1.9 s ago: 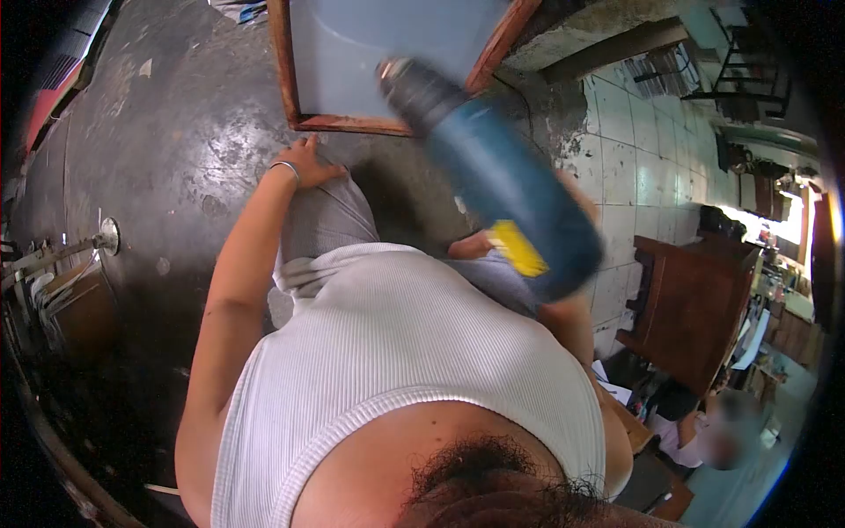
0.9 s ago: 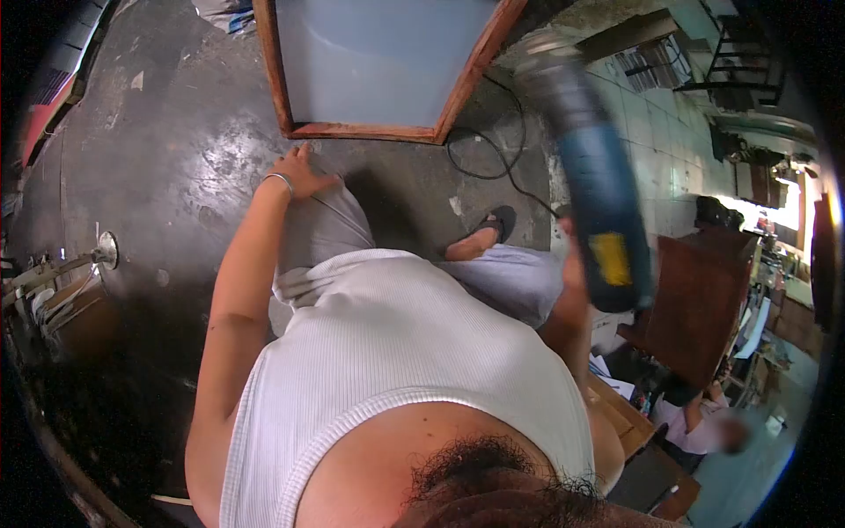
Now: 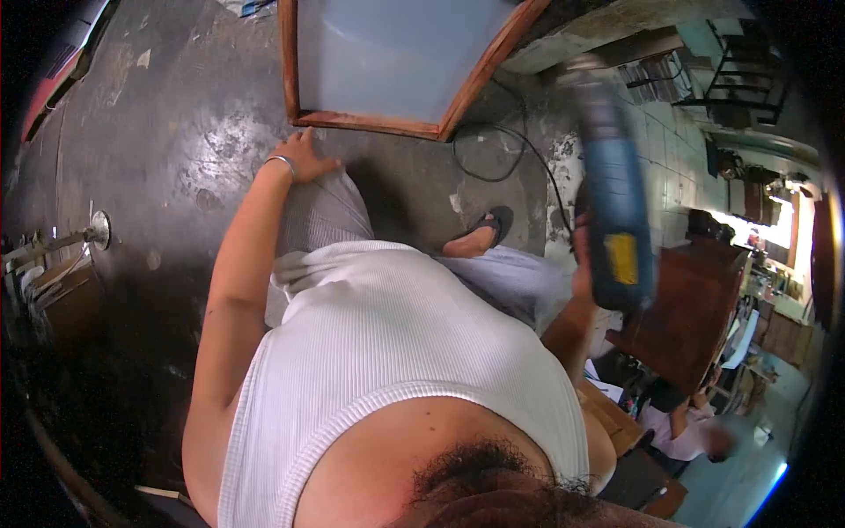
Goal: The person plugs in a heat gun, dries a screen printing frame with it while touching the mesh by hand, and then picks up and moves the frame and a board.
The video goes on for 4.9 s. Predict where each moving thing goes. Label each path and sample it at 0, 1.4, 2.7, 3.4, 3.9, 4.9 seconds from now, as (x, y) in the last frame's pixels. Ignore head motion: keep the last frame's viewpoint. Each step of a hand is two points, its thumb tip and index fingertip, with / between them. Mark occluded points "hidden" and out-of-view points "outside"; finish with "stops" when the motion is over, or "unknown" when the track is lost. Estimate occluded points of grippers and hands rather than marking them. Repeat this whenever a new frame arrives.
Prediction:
blue corded heat gun: (613, 198) (514, 194) (501, 175) (628, 158) (752, 178) (746, 188)
right hand: (575, 233)/(588, 216) (527, 233)/(549, 215) (489, 245)/(532, 203) (611, 200)/(615, 188) (707, 208)/(730, 201) (718, 210)/(725, 205)

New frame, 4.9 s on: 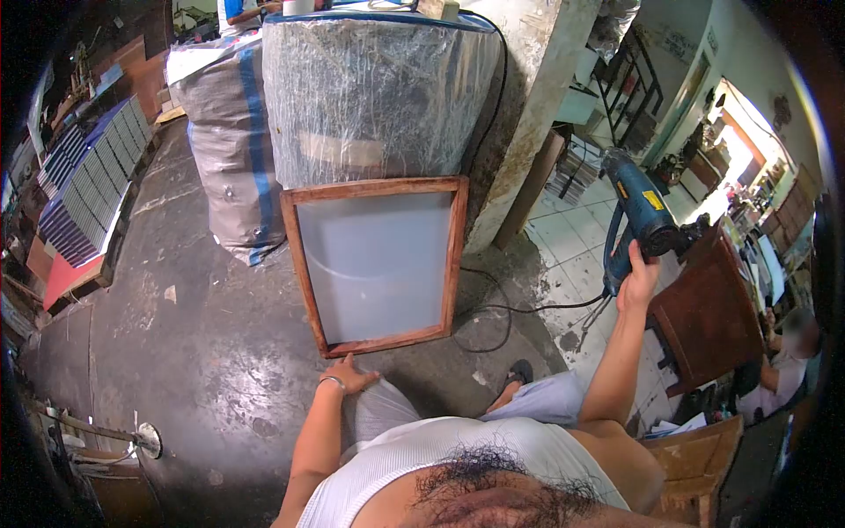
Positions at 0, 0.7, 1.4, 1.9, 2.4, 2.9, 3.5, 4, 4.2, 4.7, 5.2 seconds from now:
blue corded heat gun: (640, 205) (530, 270) (508, 270) (503, 243) (501, 12) hidden hidden hidden hidden hidden (401, 16)
wooden screen printing frame: (379, 267) (379, 267) (379, 267) (379, 267) (379, 267) (379, 267) (379, 267) (380, 257) (386, 275) (383, 343) (329, 495)
left hand: (378, 377)/(348, 353) (499, 267)/(488, 266) (529, 277)/(518, 257) (533, 248)/(512, 225) (444, 287)/(416, 242) (380, 418)/(342, 393) (301, 251)/(287, 248) (283, 184)/(271, 207) (281, 212)/(274, 233) (260, 426)/(256, 424) outside
right hand: (633, 240)/(638, 230) (562, 313)/(562, 280) (558, 318)/(563, 288) (567, 291)/(577, 255) (550, 58)/(559, 33) (430, 10)/outside (494, 159)/(507, 138) (467, 193)/(466, 190) (495, 210)/(490, 216) (481, 213)/(489, 217) (291, 314)/(295, 301)

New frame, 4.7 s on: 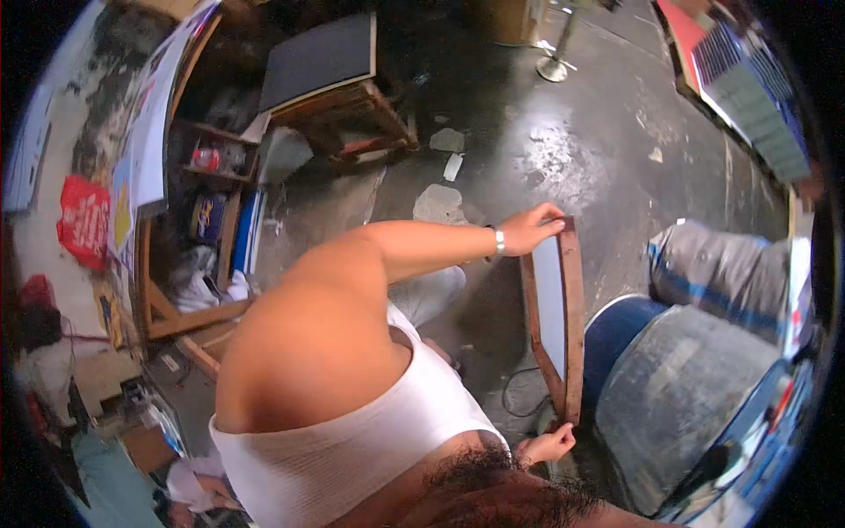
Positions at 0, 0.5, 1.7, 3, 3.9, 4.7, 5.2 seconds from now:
wooden screen printing frame: (552, 314) (494, 222) (519, 191) (493, 153) (425, 101) (353, 119) (342, 122)
black board on a wooden stand: (321, 62) (321, 62) (321, 62) (340, 84) (264, 150) (257, 142) (255, 141)
left hand: (561, 227)/(560, 219) (385, 163)/(389, 150) (465, 101)/(456, 99) (270, 80)/(272, 99) (244, 204)/(267, 215) (237, 190)/(260, 201) (236, 187)/(261, 203)
right hand: (571, 424)/(564, 428) (603, 287)/(607, 292) (574, 253)/(591, 255) (526, 174)/(533, 134) (451, 81)/(430, 51) (315, 114)/(308, 84) (301, 96)/(308, 68)

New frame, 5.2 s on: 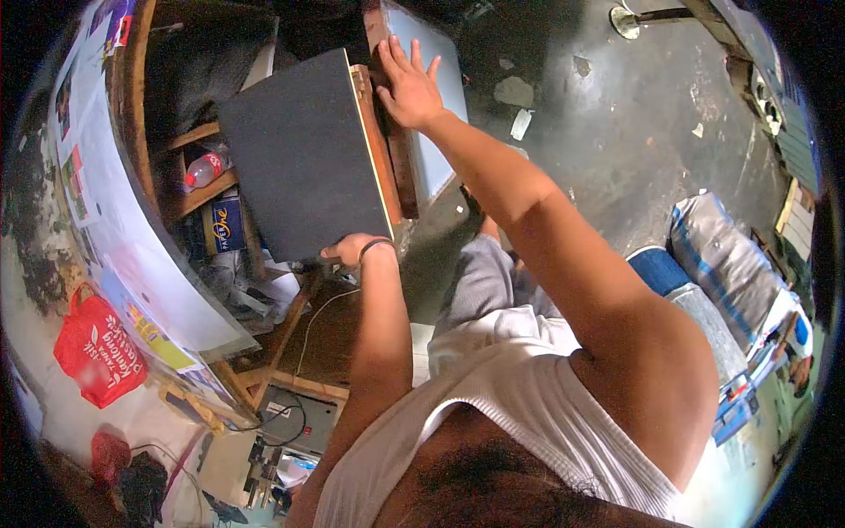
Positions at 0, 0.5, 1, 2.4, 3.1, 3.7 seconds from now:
left hand: (322, 253)/(353, 249) (321, 253)/(353, 249) (320, 251)/(345, 242) (453, 193)/(436, 197) (456, 190)/(432, 195) (455, 195)/(445, 192)
right hand: (380, 89)/(386, 41) (373, 36)/outside (369, 41)/outside (396, 24)/(388, 17) (398, 31)/(395, 18) (401, 34)/(402, 16)

